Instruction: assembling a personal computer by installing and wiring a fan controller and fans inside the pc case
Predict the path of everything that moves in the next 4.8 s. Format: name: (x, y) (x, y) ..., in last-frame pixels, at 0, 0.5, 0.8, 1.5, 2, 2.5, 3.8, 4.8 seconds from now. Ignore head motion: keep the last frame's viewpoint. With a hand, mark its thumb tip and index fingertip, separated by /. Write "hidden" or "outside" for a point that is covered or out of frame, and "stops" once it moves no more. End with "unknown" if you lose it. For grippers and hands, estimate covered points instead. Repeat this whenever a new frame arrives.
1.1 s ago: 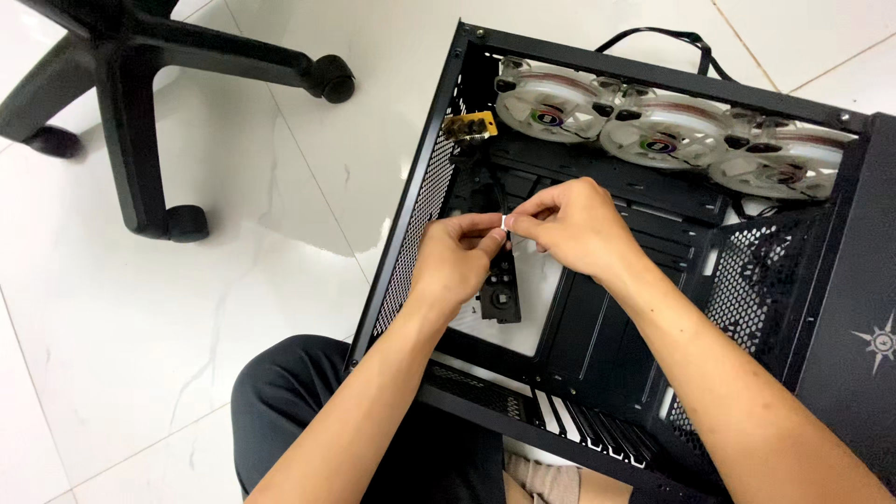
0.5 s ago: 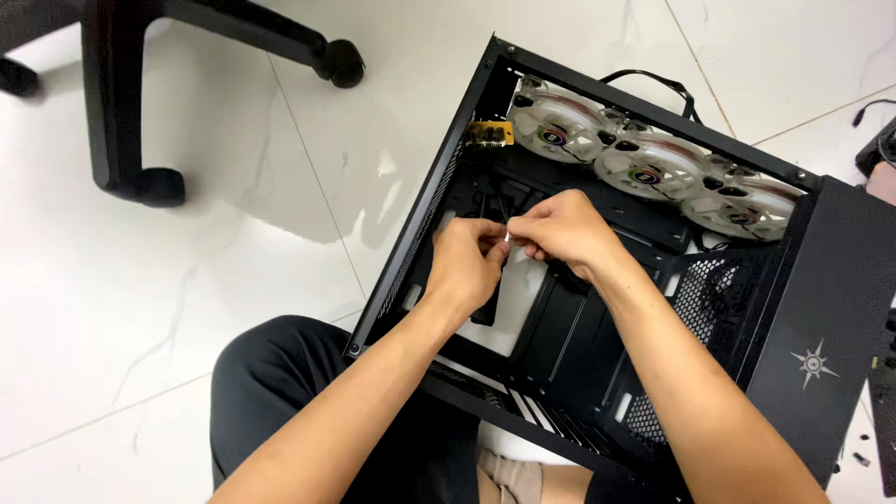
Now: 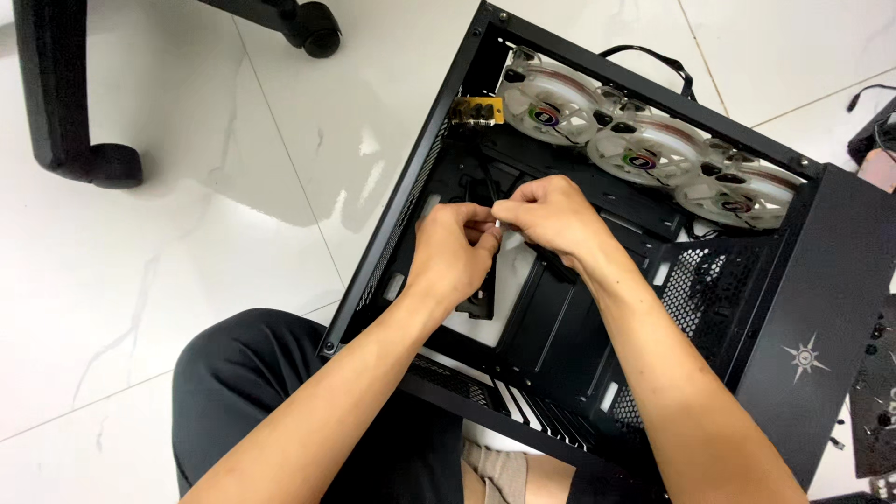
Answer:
black controller panel with bundled cables: (480, 284) (485, 278) (481, 279) (473, 278) (503, 271) (510, 275) (510, 265) (497, 232)
small white cable tape: (497, 224) (494, 218) (495, 217) (480, 213) (490, 209) (500, 209) (495, 213) hidden
left hand: (495, 236)/(495, 218) (496, 229)/(491, 218) (495, 230)/(489, 215) (479, 217)/(480, 217) (485, 201)/(486, 201) (498, 211)/(514, 211) (487, 213)/(483, 220) (519, 200)/(491, 198)
right hand: (495, 217)/(507, 225) (491, 211)/(498, 220) (502, 223)/(499, 219) (472, 215)/(485, 225) (486, 213)/(489, 216) (522, 214)/(524, 203) (530, 222)/(526, 251) (530, 236)/(530, 251)

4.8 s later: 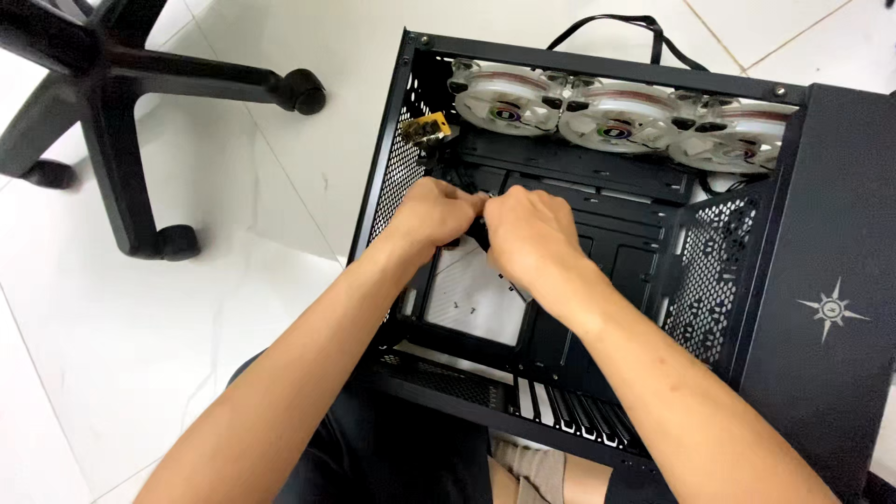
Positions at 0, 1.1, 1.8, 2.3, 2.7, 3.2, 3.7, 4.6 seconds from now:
black controller panel with bundled cables: (480, 234) (518, 269) (527, 258) (527, 264) (529, 252) (531, 248) (535, 260) (536, 260)
small white cable tape: hidden hidden (495, 198) (496, 201) (506, 192) (504, 192) (503, 212) (426, 273)
left hand: (493, 199)/(474, 202) (499, 197)/(498, 190) (498, 214)/(496, 190) (492, 207)/(488, 194) (498, 194)/(496, 191) (509, 198)/(512, 201) (494, 222)/(492, 230) (451, 278)/(426, 290)
right hand: (512, 232)/(513, 247) (506, 221)/(507, 238) (507, 208)/(502, 223) (513, 212)/(508, 234) (522, 202)/(516, 227) (520, 204)/(515, 228) (516, 221)/(515, 241) (523, 221)/(516, 240)

